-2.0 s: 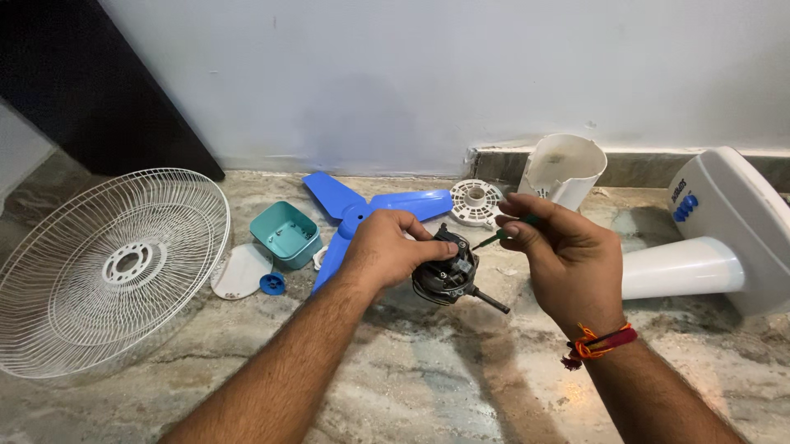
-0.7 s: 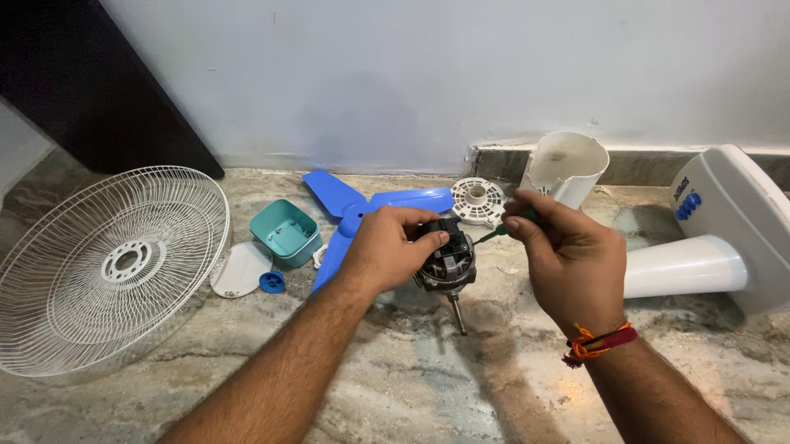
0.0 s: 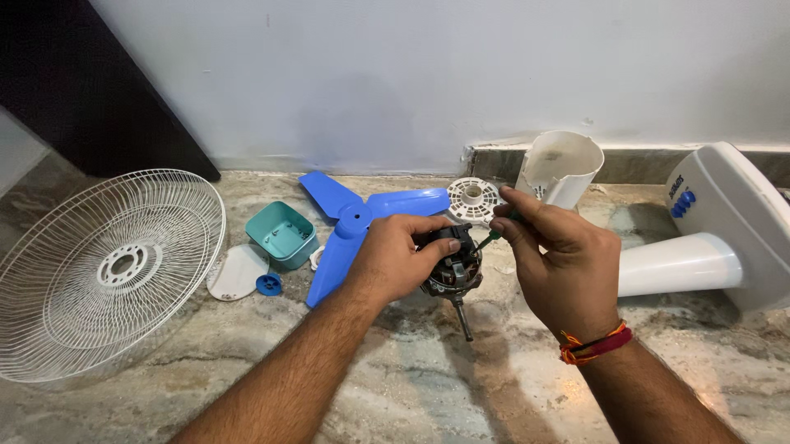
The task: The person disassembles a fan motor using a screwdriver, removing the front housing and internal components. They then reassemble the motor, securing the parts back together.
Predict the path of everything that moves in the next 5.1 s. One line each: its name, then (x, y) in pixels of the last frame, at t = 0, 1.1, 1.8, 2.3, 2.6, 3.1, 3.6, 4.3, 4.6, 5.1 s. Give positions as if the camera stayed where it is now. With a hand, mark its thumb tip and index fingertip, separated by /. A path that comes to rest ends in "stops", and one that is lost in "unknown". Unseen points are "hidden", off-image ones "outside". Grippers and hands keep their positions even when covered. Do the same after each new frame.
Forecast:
left hand: (456, 248)/(454, 228) (468, 266)/(468, 246) (454, 248)/(454, 231) (452, 240)/(449, 220) (455, 243)/(453, 222) (456, 243)/(454, 224) (466, 248)/(459, 229) (448, 239)/(435, 220) (452, 246)/(441, 226) (463, 254)/(451, 231)

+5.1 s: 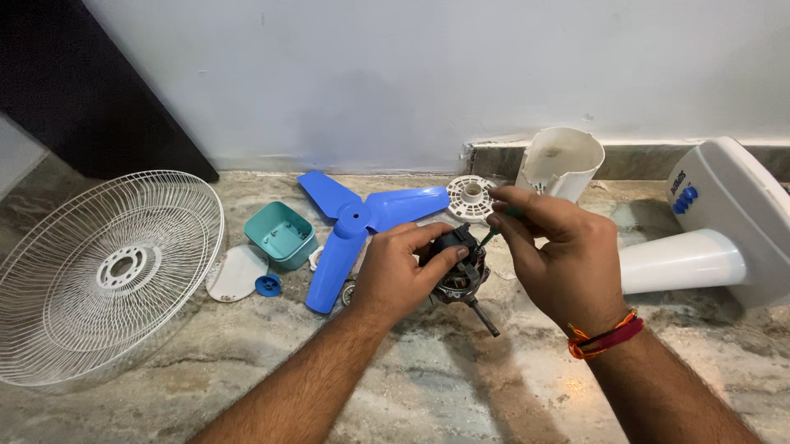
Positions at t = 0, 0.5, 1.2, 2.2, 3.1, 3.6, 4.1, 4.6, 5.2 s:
green-handled screwdriver: (496, 227) (491, 226) (493, 223) (493, 222) (497, 226) (497, 223) (501, 224) (544, 205) (498, 309)
right hand: (492, 222)/(494, 197) (490, 224)/(489, 193) (497, 219)/(499, 185) (492, 222)/(493, 189) (495, 218)/(492, 186) (498, 217)/(496, 181) (497, 217)/(501, 176) (545, 199)/(563, 163) (502, 243)/(499, 238)

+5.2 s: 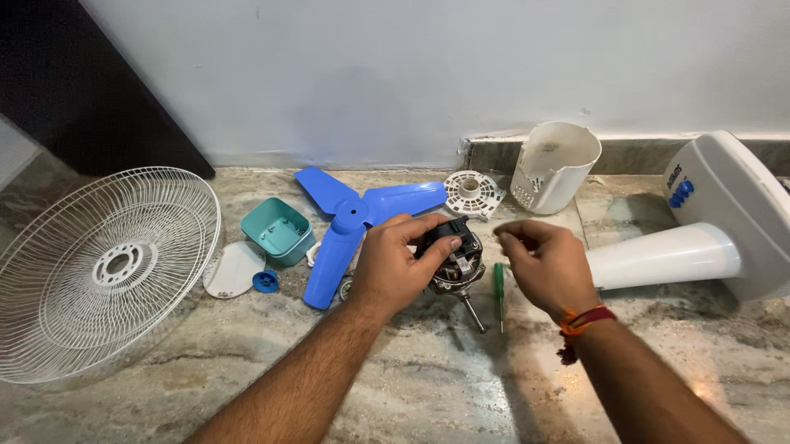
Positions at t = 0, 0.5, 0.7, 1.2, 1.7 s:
black fan motor with metal shaft: (453, 258) (453, 261) (453, 261) (452, 257) (431, 273)
left hand: (456, 241)/(448, 221) (459, 247)/(451, 224) (460, 246)/(451, 225) (449, 238)/(445, 218) (400, 248)/(400, 245)
right hand: (501, 238)/(498, 233) (479, 252)/(479, 241) (478, 252)/(481, 245) (507, 225)/(500, 230) (476, 268)/(478, 270)

